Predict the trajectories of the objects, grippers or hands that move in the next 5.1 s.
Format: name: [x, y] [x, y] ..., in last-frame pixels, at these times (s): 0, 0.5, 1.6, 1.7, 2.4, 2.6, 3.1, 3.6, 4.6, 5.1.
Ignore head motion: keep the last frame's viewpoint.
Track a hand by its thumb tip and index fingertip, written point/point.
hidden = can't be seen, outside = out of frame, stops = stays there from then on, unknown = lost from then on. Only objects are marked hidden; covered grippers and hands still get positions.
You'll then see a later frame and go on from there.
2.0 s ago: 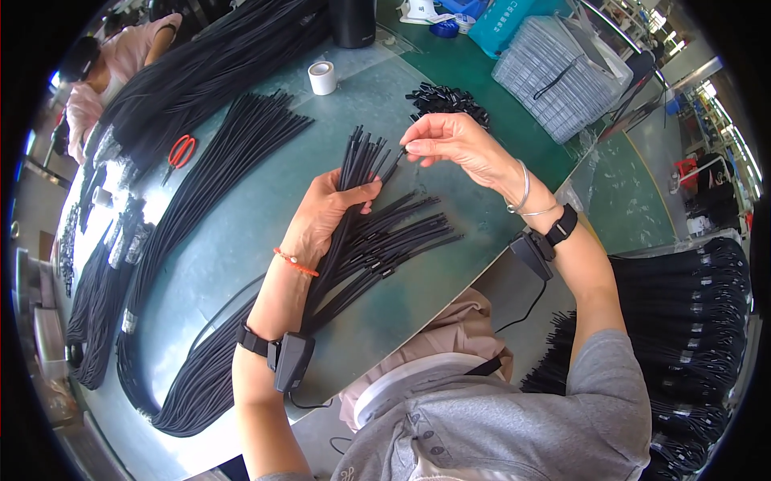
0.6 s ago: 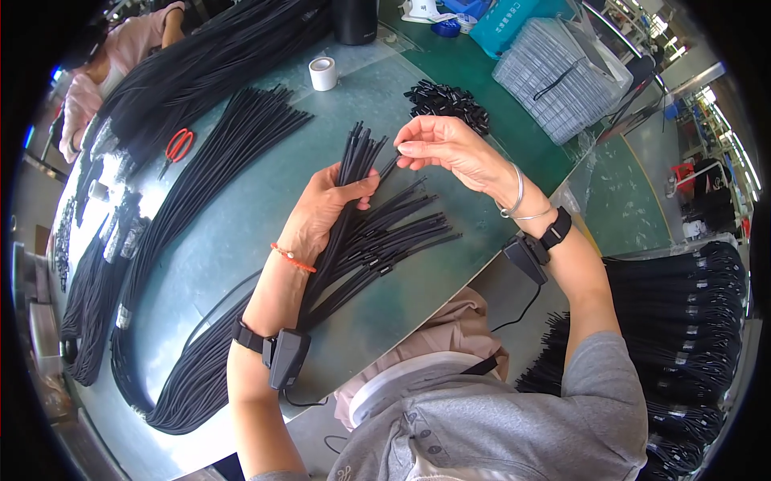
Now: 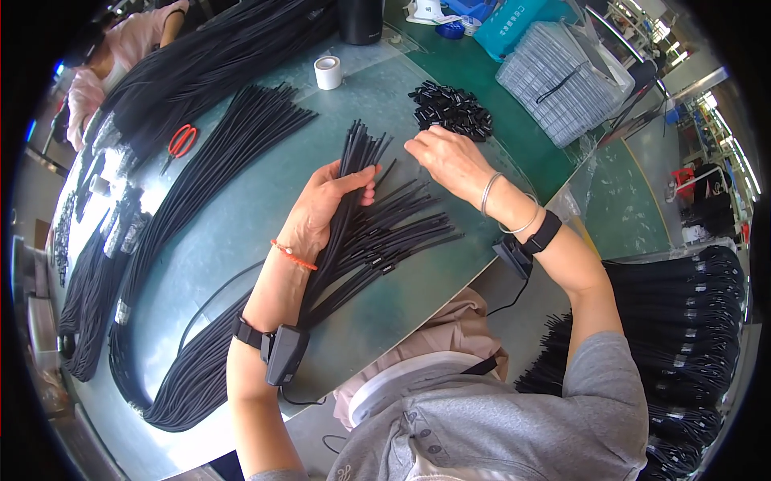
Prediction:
small black plastic sleeve: hidden [407, 146] [403, 156] [399, 162] hidden hidden hidden hidden hidden hidden
right hand: [425, 153]/[418, 141] [414, 153]/[404, 144] [410, 159]/[404, 151] [408, 162]/[403, 154] [412, 151]/[412, 141] [406, 141]/[400, 138] [393, 175]/[391, 170] [415, 134]/[411, 127] [406, 137]/[400, 131] [384, 265]/[381, 261]

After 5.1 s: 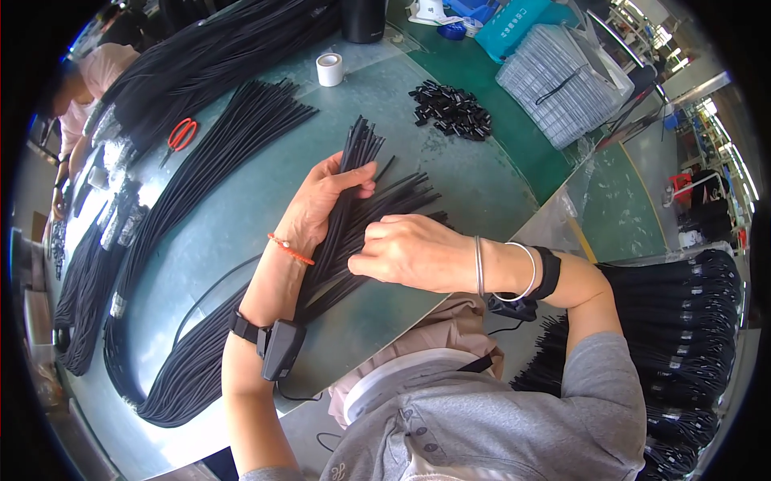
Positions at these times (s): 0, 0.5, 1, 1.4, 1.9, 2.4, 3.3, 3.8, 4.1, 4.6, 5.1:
left hand: [373, 167]/[371, 166] [372, 166]/[375, 168] [379, 174]/[377, 170] [358, 162]/[362, 161] [355, 153]/[360, 157] [369, 166]/[371, 164] [354, 153]/[356, 155] [369, 165]/[366, 164] [370, 166]/[367, 163] [359, 155]/[359, 158] [368, 162]/[368, 162]
right hand: [378, 263]/[375, 259] [452, 140]/[447, 126] [408, 150]/[392, 144] [375, 196]/[371, 185] [438, 136]/[440, 128] [431, 144]/[430, 133] [410, 138]/[411, 130] [403, 131]/[395, 126] [391, 142]/[385, 140] [402, 146]/[395, 141] [396, 142]/[384, 136]

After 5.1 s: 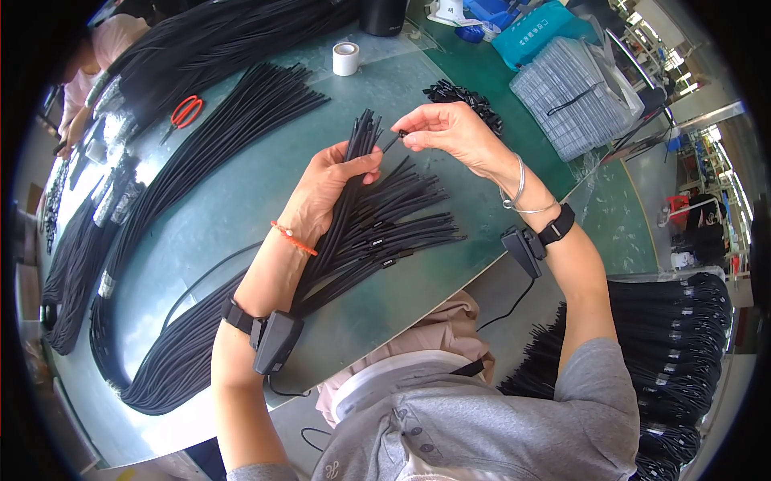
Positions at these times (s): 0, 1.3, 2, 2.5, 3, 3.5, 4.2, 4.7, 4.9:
left hand: [379, 156]/[379, 156] [378, 154]/[376, 155] [379, 152]/[375, 154] [372, 149]/[374, 148] [378, 157]/[380, 153] [366, 148]/[366, 152] [370, 149]/[369, 154] [361, 147]/[363, 151] [362, 142]/[365, 146]
right hand: [409, 138]/[397, 131] [413, 139]/[410, 129] [404, 146]/[402, 140] [419, 129]/[412, 118] [392, 128]/[391, 128] [391, 232]/[390, 222] [427, 119]/[421, 111] [376, 178]/[374, 173] [373, 185]/[370, 183]

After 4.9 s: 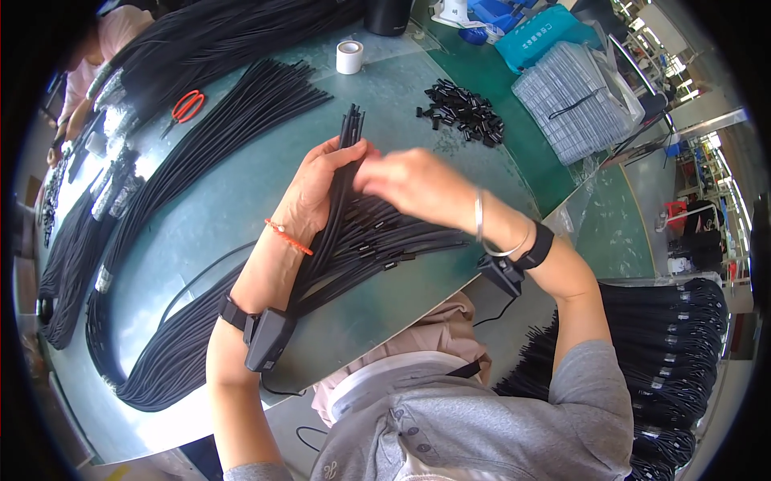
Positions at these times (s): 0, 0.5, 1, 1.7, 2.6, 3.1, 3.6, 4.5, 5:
left hand: [364, 140]/[367, 145] [374, 149]/[378, 152] [377, 151]/[375, 153] [366, 143]/[370, 151] [381, 154]/[383, 153] [375, 150]/[377, 147] [379, 151]/[380, 153] [382, 154]/[382, 152] [377, 145]/[384, 151]
right hand: [375, 185]/[372, 182] [437, 121]/[431, 109] [409, 132]/[400, 129] [380, 183]/[379, 180] [402, 143]/[391, 137] [381, 214]/[378, 207] [418, 129]/[412, 121] [394, 167]/[388, 163] [418, 120]/[406, 115]

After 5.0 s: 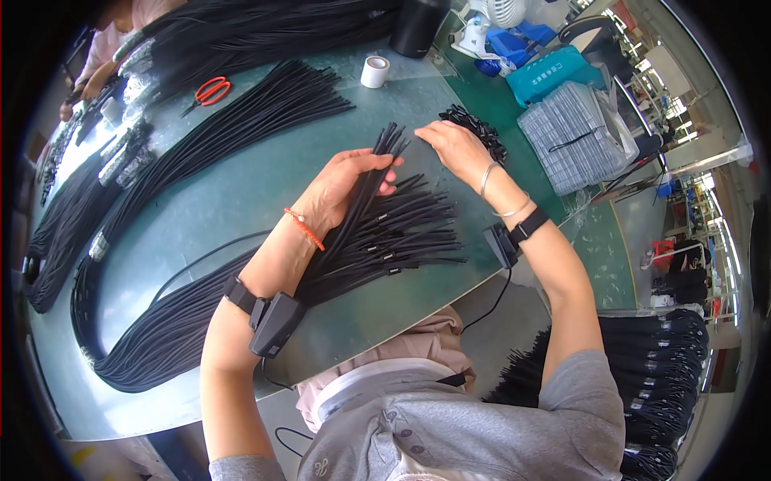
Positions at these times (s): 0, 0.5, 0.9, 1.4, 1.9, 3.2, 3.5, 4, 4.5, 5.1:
small black plastic sleeve: hidden hidden hidden hidden hidden hidden [447, 151] [432, 151] hidden hidden
left hand: [393, 156]/[398, 162] [398, 163]/[394, 165] [392, 157]/[389, 158] [395, 166]/[405, 167] [398, 176]/[400, 173] [396, 164]/[400, 169] [399, 170]/[402, 172] [400, 172]/[402, 173] [396, 163]/[399, 166] [400, 170]/[402, 170]
right hand: [429, 139]/[419, 132] [423, 149]/[415, 143] [402, 211]/[396, 210] [497, 174]/[495, 157] [463, 164]/[463, 151] [440, 177]/[442, 170] [448, 156]/[450, 150] [438, 146]/[432, 144] [453, 155]/[456, 150] [429, 152]/[418, 148]

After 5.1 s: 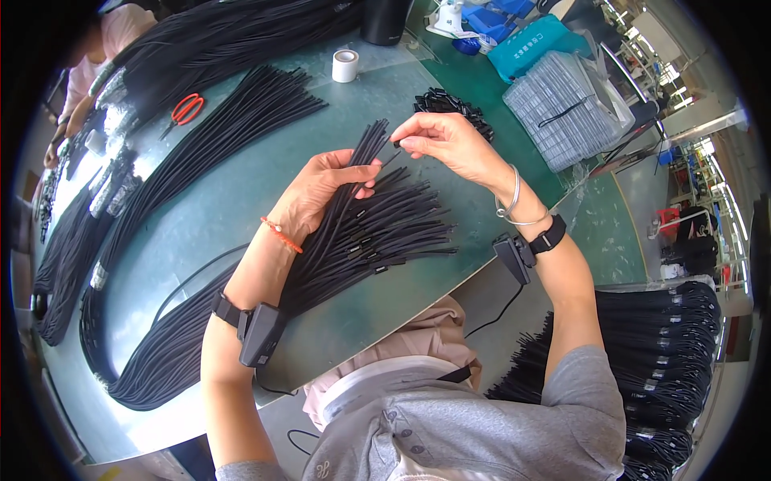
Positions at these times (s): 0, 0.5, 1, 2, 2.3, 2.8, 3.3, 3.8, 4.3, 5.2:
left hand: [376, 166]/[379, 166] [375, 168]/[378, 168] [368, 159]/[375, 159] [371, 169]/[373, 165] [371, 162]/[374, 157] [370, 162]/[369, 158] [357, 155]/[360, 155] [357, 149]/[364, 151] [370, 159]/[370, 159] [355, 147]/[360, 152]
right hand: [405, 144]/[394, 140] [403, 147]/[396, 143] [422, 141]/[425, 130] [394, 191]/[387, 179] [417, 141]/[409, 131] [400, 142]/[391, 133] [385, 165]/[385, 160] [349, 228]/[353, 224] [437, 131]/[433, 121] [421, 130]/[425, 128]

